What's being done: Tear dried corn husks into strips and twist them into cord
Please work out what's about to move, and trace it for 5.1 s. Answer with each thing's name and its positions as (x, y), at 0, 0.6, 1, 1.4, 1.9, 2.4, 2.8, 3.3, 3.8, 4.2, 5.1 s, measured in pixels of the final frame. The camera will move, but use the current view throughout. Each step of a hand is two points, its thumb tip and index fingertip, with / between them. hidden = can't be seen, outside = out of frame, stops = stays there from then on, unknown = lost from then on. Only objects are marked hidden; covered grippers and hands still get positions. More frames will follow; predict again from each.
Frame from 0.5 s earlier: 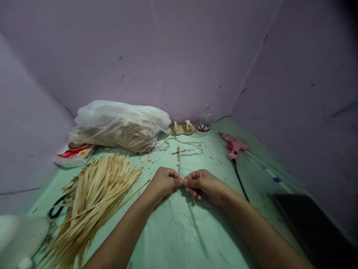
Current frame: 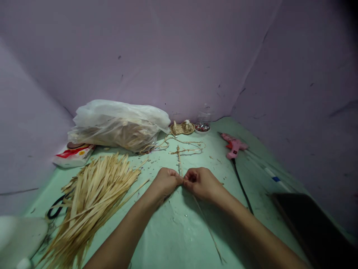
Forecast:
left hand: (181, 182)/(180, 183) (181, 183)/(178, 183) (182, 184)/(181, 184) (179, 184)/(181, 183) (178, 187)/(178, 191) (185, 196)/(184, 200) (182, 184)/(187, 181) (177, 186)/(180, 188) (179, 186)/(177, 187) (181, 186)/(181, 187) (184, 193)/(182, 198)
right hand: (184, 183)/(185, 185) (183, 193)/(180, 194) (191, 194)/(194, 200) (180, 182)/(181, 186) (182, 182)/(182, 184) (183, 184)/(182, 185) (181, 182)/(182, 185) (188, 184)/(184, 186) (183, 192)/(182, 198) (189, 190)/(188, 194) (182, 185)/(181, 186)

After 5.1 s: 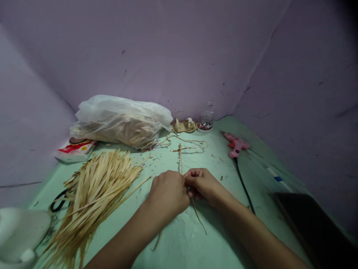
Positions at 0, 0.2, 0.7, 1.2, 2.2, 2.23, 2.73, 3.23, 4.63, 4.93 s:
narrow corn husk strip: (129, 196) (129, 196) (129, 196) (129, 196) (129, 196) (129, 196) (129, 196) (129, 196) (181, 227) (182, 228)
left hand: (186, 190)/(184, 195) (187, 198)/(187, 204) (184, 183)/(187, 184) (177, 185)/(178, 187) (182, 184)/(182, 185) (181, 184)/(182, 185) (173, 188)/(172, 192) unknown

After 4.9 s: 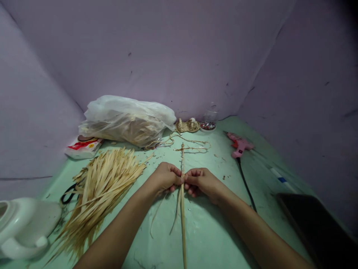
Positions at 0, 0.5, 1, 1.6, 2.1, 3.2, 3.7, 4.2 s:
narrow corn husk strip: (183, 224) (161, 227) (157, 227) (164, 227) (164, 226) (167, 186) (129, 201) hidden
left hand: (183, 182)/(182, 177) (177, 184)/(177, 186) (181, 185)/(184, 179) (182, 182)/(182, 180) (182, 181)/(182, 179) (165, 170)/(166, 172) (183, 186)/(181, 190) unknown

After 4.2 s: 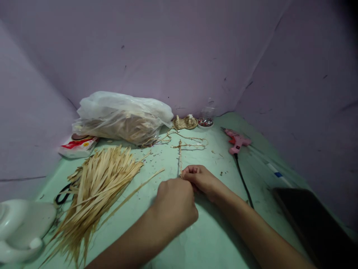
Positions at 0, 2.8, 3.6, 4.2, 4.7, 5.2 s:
wide corn husk strip: hidden (179, 161) (219, 202) (182, 180) stops
right hand: (182, 178)/(183, 179) (158, 154)/(167, 151) (179, 176)/(179, 178) (181, 176)/(183, 175) (183, 180)/(184, 176) (179, 176)/(180, 175)

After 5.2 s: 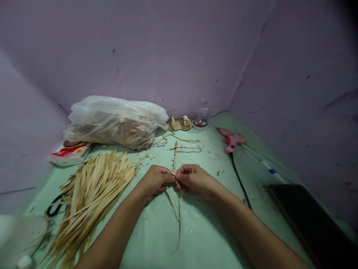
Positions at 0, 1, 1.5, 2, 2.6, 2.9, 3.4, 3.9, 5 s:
wide corn husk strip: (178, 185) (181, 189) (197, 199) (217, 212) (217, 229) (213, 225) (214, 230) hidden (209, 217)
left hand: (176, 179)/(174, 181) (175, 181)/(173, 184) (180, 179)/(175, 184) (174, 183)/(172, 188) (175, 183)/(176, 189) (178, 180)/(175, 185) (177, 181)/(178, 184) (176, 180)/(173, 181) (175, 181)/(172, 182)
right hand: (176, 179)/(177, 178) (179, 181)/(180, 184) (180, 178)/(181, 181) (181, 179)/(181, 182) (179, 180)/(180, 180) (180, 178)/(182, 180) (180, 178)/(181, 180) (182, 182)/(181, 184) (181, 179)/(179, 190)

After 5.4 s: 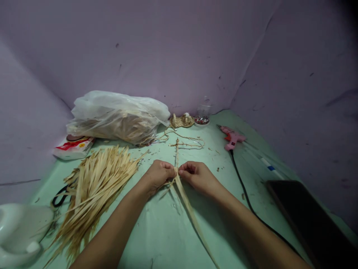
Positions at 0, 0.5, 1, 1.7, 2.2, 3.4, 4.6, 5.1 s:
wide corn husk strip: (193, 218) (194, 219) (190, 220) (191, 218) (198, 219) (200, 239) (184, 222) (186, 221)
right hand: (180, 173)/(178, 176) (180, 172)/(181, 175) (177, 173)/(179, 176) (207, 176)/(205, 179) (178, 176)/(178, 178) (178, 176)/(178, 177) (176, 174)/(178, 176) (176, 172)/(178, 175)

